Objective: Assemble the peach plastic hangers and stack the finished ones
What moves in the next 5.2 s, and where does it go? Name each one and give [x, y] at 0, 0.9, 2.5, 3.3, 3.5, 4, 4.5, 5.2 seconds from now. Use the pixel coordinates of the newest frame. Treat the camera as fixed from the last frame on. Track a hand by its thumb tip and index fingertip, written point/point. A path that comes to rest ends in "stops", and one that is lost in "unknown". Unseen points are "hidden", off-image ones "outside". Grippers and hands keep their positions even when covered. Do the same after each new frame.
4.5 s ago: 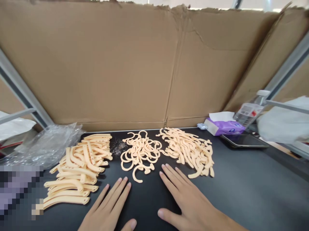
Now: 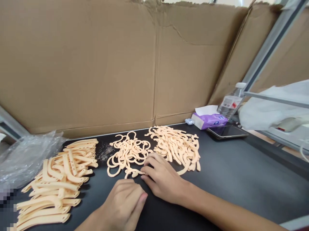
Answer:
peach plastic hanger hook: [134, 171] [134, 162] hidden [123, 161] [126, 157] [127, 166] [132, 161] [128, 164]
peach plastic hanger arm: [60, 185] [60, 185] [60, 188] [159, 160] [147, 161] [141, 175] [143, 168] [142, 172]
left hand: [140, 194]/[142, 208] [134, 168]/[138, 171] outside [125, 162]/[126, 173] [124, 161]/[127, 169] [127, 163]/[129, 166] [131, 162]/[133, 164] [136, 170]/[136, 175]
right hand: [143, 176]/[142, 176] [142, 174]/[142, 183] [70, 187]/[78, 184] [154, 144]/[154, 149] [143, 164]/[139, 167] [141, 177]/[140, 175] [143, 170]/[144, 170] [143, 172]/[142, 171]

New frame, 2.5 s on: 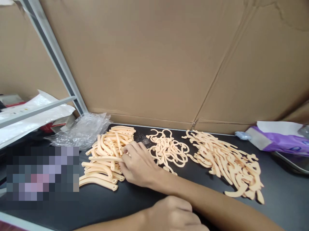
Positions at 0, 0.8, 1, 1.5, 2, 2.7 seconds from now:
peach plastic hanger hook: hidden [167, 155] [172, 153] [171, 162] [176, 158] [172, 160]
peach plastic hanger arm: [109, 159] [218, 170] [194, 165] [181, 176] [183, 169] [182, 173]
left hand: outside [171, 158]/[170, 168] [172, 157]/[172, 165] [174, 159]/[175, 163] [177, 160]/[177, 162] [182, 169]/[180, 174]
right hand: [121, 162]/[124, 162] [219, 151]/[214, 155] [197, 167]/[189, 168] [187, 179]/[183, 176] [189, 172]/[188, 172] [189, 174]/[185, 172]

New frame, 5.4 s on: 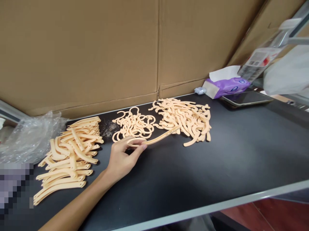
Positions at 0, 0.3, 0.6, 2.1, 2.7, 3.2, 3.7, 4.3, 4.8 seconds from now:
peach plastic hanger hook: [134, 142] [130, 141] [121, 138] [125, 138] [125, 140] [124, 147] [130, 150] [131, 151] [131, 153]
peach plastic hanger arm: [162, 136] [161, 134] [151, 127] [163, 136] [165, 136] [170, 135] [171, 138] [171, 134] [168, 137]
left hand: [145, 145]/[145, 145] [143, 143]/[142, 142] [138, 138]/[137, 137] [135, 138]/[139, 139] [136, 140]/[139, 139] [137, 143]/[139, 144] [140, 148]/[144, 147] [140, 148]/[144, 148] [140, 149]/[144, 150]

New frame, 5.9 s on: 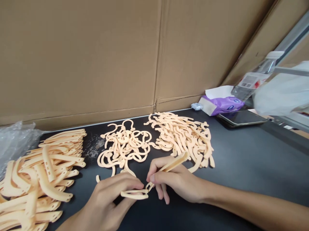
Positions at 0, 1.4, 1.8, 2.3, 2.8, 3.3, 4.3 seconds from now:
peach plastic hanger hook: [130, 194] [135, 198] [135, 192] [133, 186] [133, 184] [130, 177] [135, 175]
peach plastic hanger arm: [169, 167] [172, 171] [171, 170] [171, 169] [170, 171] [168, 169] [175, 155]
left hand: [137, 193]/[147, 191] [137, 195]/[147, 198] [137, 192]/[146, 193] [137, 189]/[146, 188] [138, 188]/[146, 190] [138, 183]/[142, 187] [111, 202]/[121, 199]
right hand: [151, 181]/[152, 184] [150, 187]/[151, 191] [149, 183]/[151, 187] [148, 182]/[149, 187] [145, 184]/[149, 189] [145, 182]/[148, 184] [151, 166]/[151, 167]

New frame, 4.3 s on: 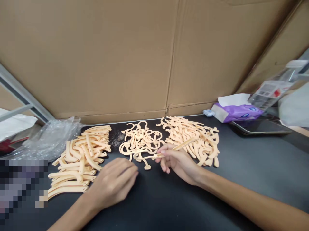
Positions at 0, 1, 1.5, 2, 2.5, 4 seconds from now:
peach plastic hanger hook: [147, 157] [148, 154] [151, 148] [145, 152] [143, 163] [152, 165]
peach plastic hanger arm: [179, 147] [179, 145] [181, 143] [178, 145] [172, 152] [158, 169]
peach plastic hanger arm: [91, 161] [122, 162] [138, 156] [134, 158] [135, 158] [135, 162]
left hand: [130, 172]/[136, 171] [123, 168]/[126, 165] [153, 162]/[153, 160] [147, 160]/[149, 158] [145, 162]/[152, 160] [146, 167]/[153, 169]
right hand: [160, 152]/[159, 154] [163, 151]/[161, 150] [166, 146]/[163, 147] [163, 149]/[160, 150] [158, 156]/[157, 158] [154, 169]/[154, 170]

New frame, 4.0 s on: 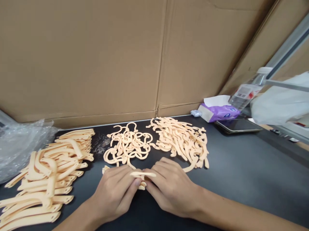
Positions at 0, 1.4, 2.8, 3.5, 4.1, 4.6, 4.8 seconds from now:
peach plastic hanger hook: [143, 175] [139, 162] [141, 161] [139, 164] [138, 164] [136, 163] [135, 163]
left hand: [136, 178]/[144, 180] [135, 177]/[141, 178] [138, 176]/[139, 182] [139, 179]/[141, 185] stops
right hand: [145, 180]/[145, 180] [148, 173]/[148, 182] [150, 174]/[151, 179] [150, 176]/[152, 182] [150, 176]/[153, 185] [152, 187]/[153, 191] [153, 186]/[150, 187]

